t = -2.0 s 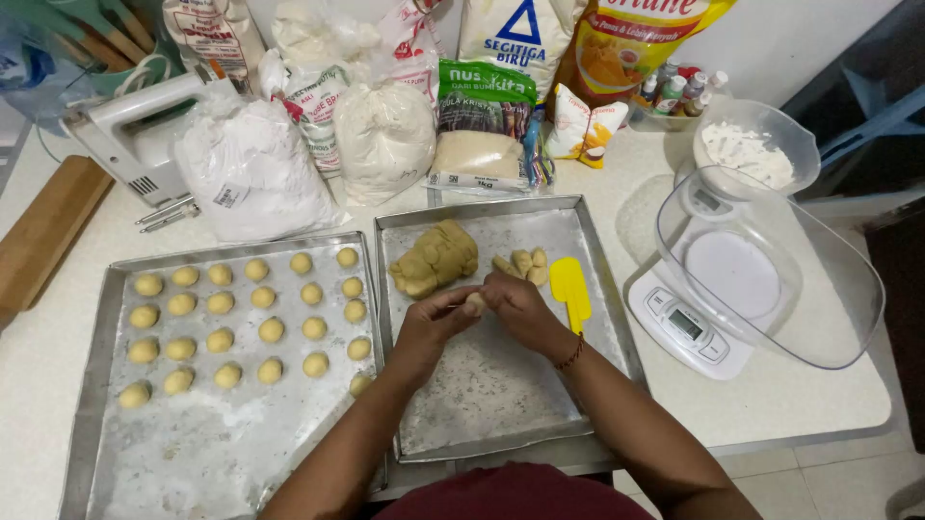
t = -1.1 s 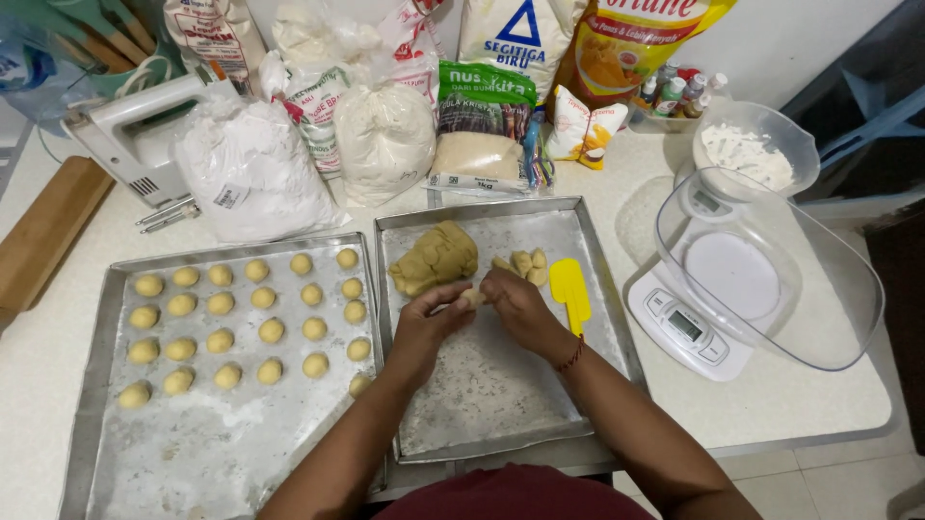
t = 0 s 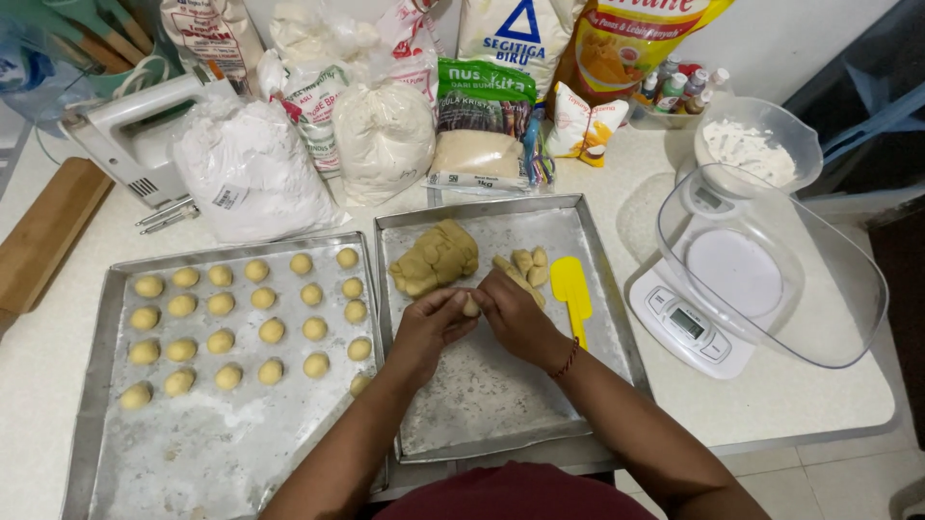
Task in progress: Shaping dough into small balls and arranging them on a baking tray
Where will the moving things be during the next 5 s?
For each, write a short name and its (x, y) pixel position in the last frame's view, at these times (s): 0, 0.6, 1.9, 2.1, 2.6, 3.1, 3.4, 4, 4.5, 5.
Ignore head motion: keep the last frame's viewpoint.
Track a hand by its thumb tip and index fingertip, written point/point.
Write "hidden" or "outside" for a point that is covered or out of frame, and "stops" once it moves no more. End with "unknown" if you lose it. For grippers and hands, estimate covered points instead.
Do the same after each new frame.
small round dough ball: (471, 305) (465, 300) (453, 290) (449, 291) (452, 287) (454, 313) (439, 327) hidden hidden hidden
left hand: (466, 294)/(472, 289) (464, 294)/(466, 283) (448, 287)/(455, 276) (445, 288)/(449, 274) (447, 282)/(451, 272) (400, 267)/(465, 273) (387, 265)/(462, 273) (411, 254)/(492, 249) (389, 242)/(473, 252) (389, 250)/(445, 238)
right hand: (473, 290)/(482, 305) (486, 276)/(491, 301) (481, 291)/(462, 270) (462, 313)/(450, 285) (464, 311)/(464, 265) (450, 326)/(457, 289) (462, 316)/(443, 269) (455, 281)/(452, 222) (453, 288)/(441, 239) (447, 298)/(430, 251)

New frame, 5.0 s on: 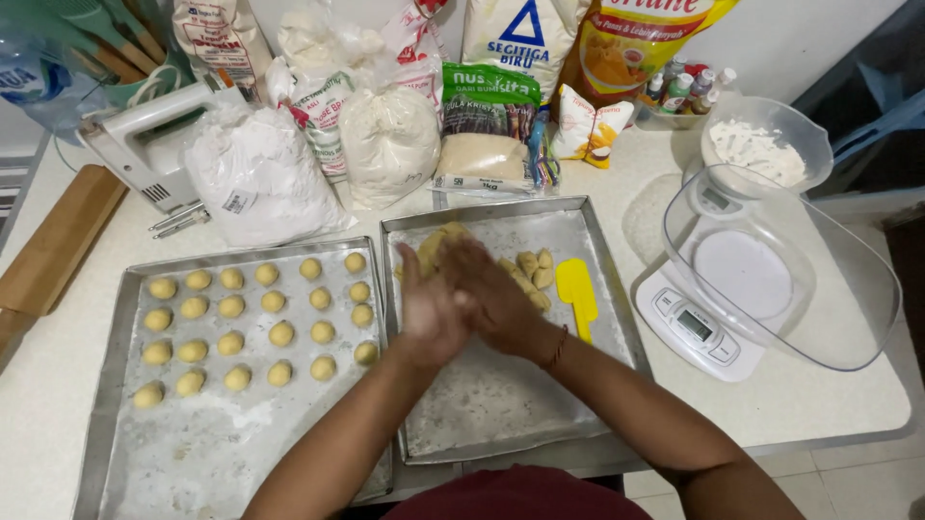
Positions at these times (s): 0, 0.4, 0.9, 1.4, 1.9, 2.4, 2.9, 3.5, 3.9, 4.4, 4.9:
small round dough ball: hidden hidden hidden (462, 304) (452, 303) (285, 386) (319, 410) stops
pale oblong dough piece: hidden hidden hidden hidden hidden hidden hidden (508, 269) (609, 217) (713, 255) (713, 255)
left hand: (395, 252)/(450, 240) (408, 244)/(481, 250) (424, 246)/(496, 244) (413, 250)/(493, 245) (455, 304)/(448, 289) (294, 401)/(296, 371) (326, 425)/(319, 403) (484, 347)/(478, 327) (483, 358)/(472, 343) (470, 341)/(472, 336) (460, 315)/(449, 314)
right hand: (452, 300)/(436, 252) (426, 331)/(409, 293) (455, 283)/(442, 239) (463, 313)/(452, 290) (467, 320)/(470, 274) (503, 308)/(497, 304) (518, 286)/(511, 286) (508, 279)/(518, 260) (614, 228)/(623, 212) (636, 243)/(631, 224) (466, 325)/(457, 304)

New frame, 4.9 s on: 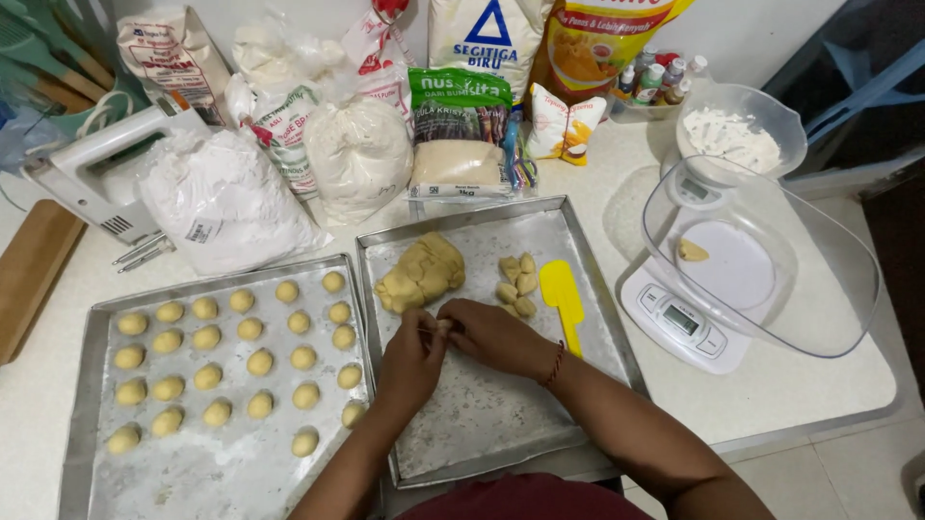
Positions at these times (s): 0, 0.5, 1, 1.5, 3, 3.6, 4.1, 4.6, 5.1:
small tan dough piece: (442, 328) (447, 329) (460, 340) (449, 342) (450, 336) (452, 332) (451, 331) stops
pale oblong dough piece: (691, 251) (691, 251) (691, 251) (691, 251) (691, 251) (688, 249) (712, 230) (455, 309) (444, 320)
left hand: (444, 329)/(434, 328) (447, 325)/(449, 326) (461, 339)/(464, 343) (456, 340)/(451, 343) (448, 344)/(451, 328) (448, 332)/(448, 319) (447, 334)/(446, 319) (449, 323)/(438, 294) (452, 328)/(450, 318)
right hand: (451, 338)/(441, 317) (449, 330)/(451, 328) (463, 344)/(462, 339) (532, 283)/(528, 267) (476, 303)/(479, 302) (692, 247)/(702, 230) (714, 231)/(724, 229) (458, 307)/(452, 303) (457, 310)/(461, 309)

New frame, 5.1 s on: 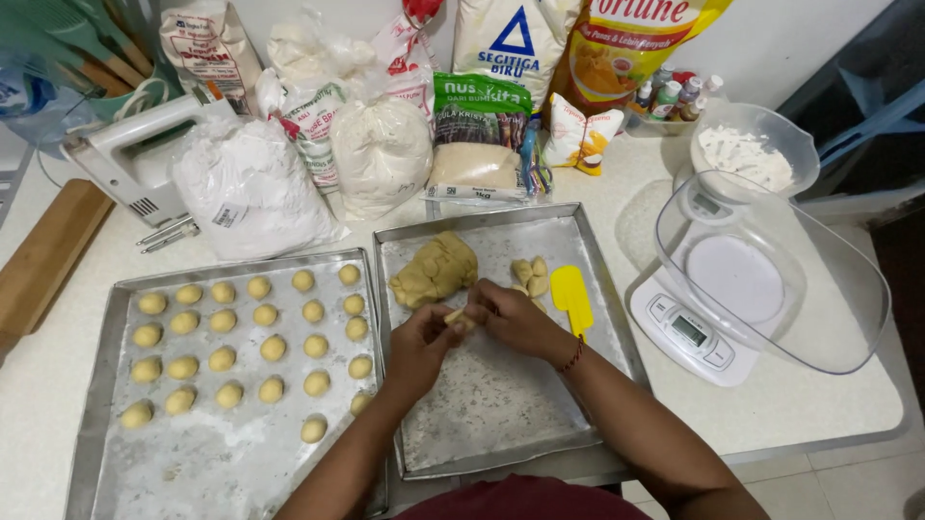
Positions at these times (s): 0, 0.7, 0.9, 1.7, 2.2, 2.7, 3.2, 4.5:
left hand: (462, 325)/(460, 316) (464, 325)/(464, 324) (460, 326)/(460, 328) (458, 317)/(463, 302) (450, 306)/(460, 298) (462, 334)/(461, 293) (448, 314)/(464, 309) (454, 312)/(470, 320)
right hand: (468, 308)/(471, 308) (468, 312)/(470, 334) (466, 312)/(457, 325) (458, 330)/(462, 321) (460, 318)/(471, 316) (447, 363)/(461, 308) (460, 323)/(469, 311) (473, 311)/(462, 311)

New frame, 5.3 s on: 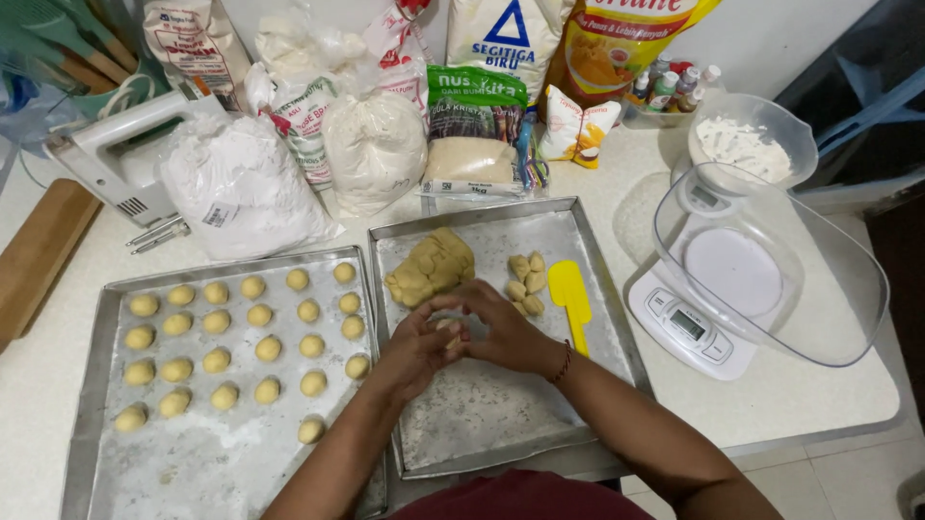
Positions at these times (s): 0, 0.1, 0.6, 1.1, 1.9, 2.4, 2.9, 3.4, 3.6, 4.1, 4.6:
small tan dough piece: (448, 328) (453, 333) (453, 310) (453, 323) (452, 316) (454, 330) (468, 329) (458, 325) stops
left hand: (458, 323)/(459, 302) (459, 330)/(449, 293) (438, 303)/(457, 313) (453, 314)/(462, 302) (440, 300)/(460, 313) (461, 324)/(469, 323) (462, 312)/(481, 332) (442, 304)/(467, 321) (443, 302)/(468, 320) (450, 307)/(470, 329) (453, 308)/(467, 335)
right hand: (444, 351)/(440, 301) (446, 350)/(443, 320) (457, 319)/(457, 294) (449, 332)/(468, 303) (458, 319)/(455, 307) (450, 344)/(456, 327) (465, 310)/(477, 319) (452, 324)/(452, 321) (452, 325)/(454, 319) (454, 335)/(459, 326) (484, 279)/(476, 298)

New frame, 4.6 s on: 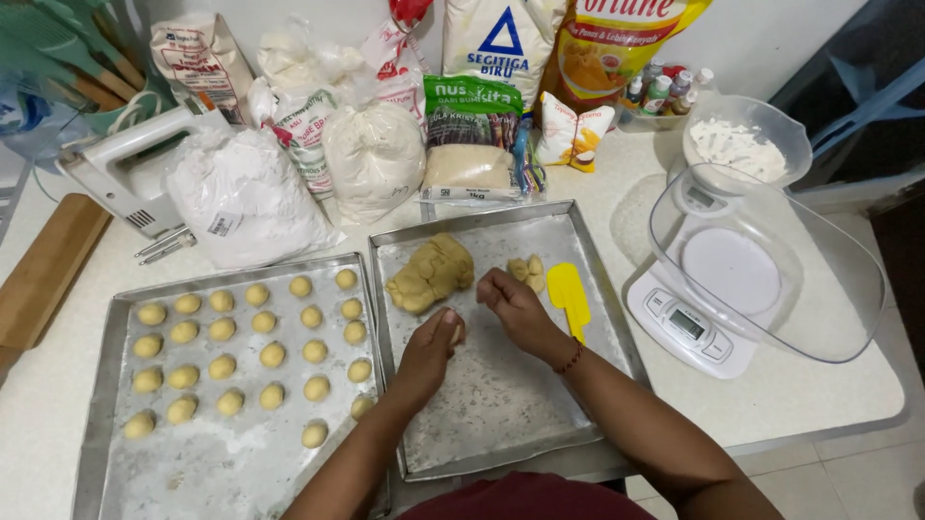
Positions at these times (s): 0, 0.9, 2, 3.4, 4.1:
small tan dough piece: (457, 332) (463, 318) (451, 333) (447, 355) (459, 329)
left hand: (451, 309)/(466, 336) (450, 315)/(464, 305) (456, 335)/(452, 318) (462, 360)/(473, 358) (449, 314)/(473, 338)
right hand: (481, 280)/(474, 298) (469, 310)/(479, 321) (450, 350)/(472, 331) (446, 384)/(461, 357) (459, 336)/(466, 329)

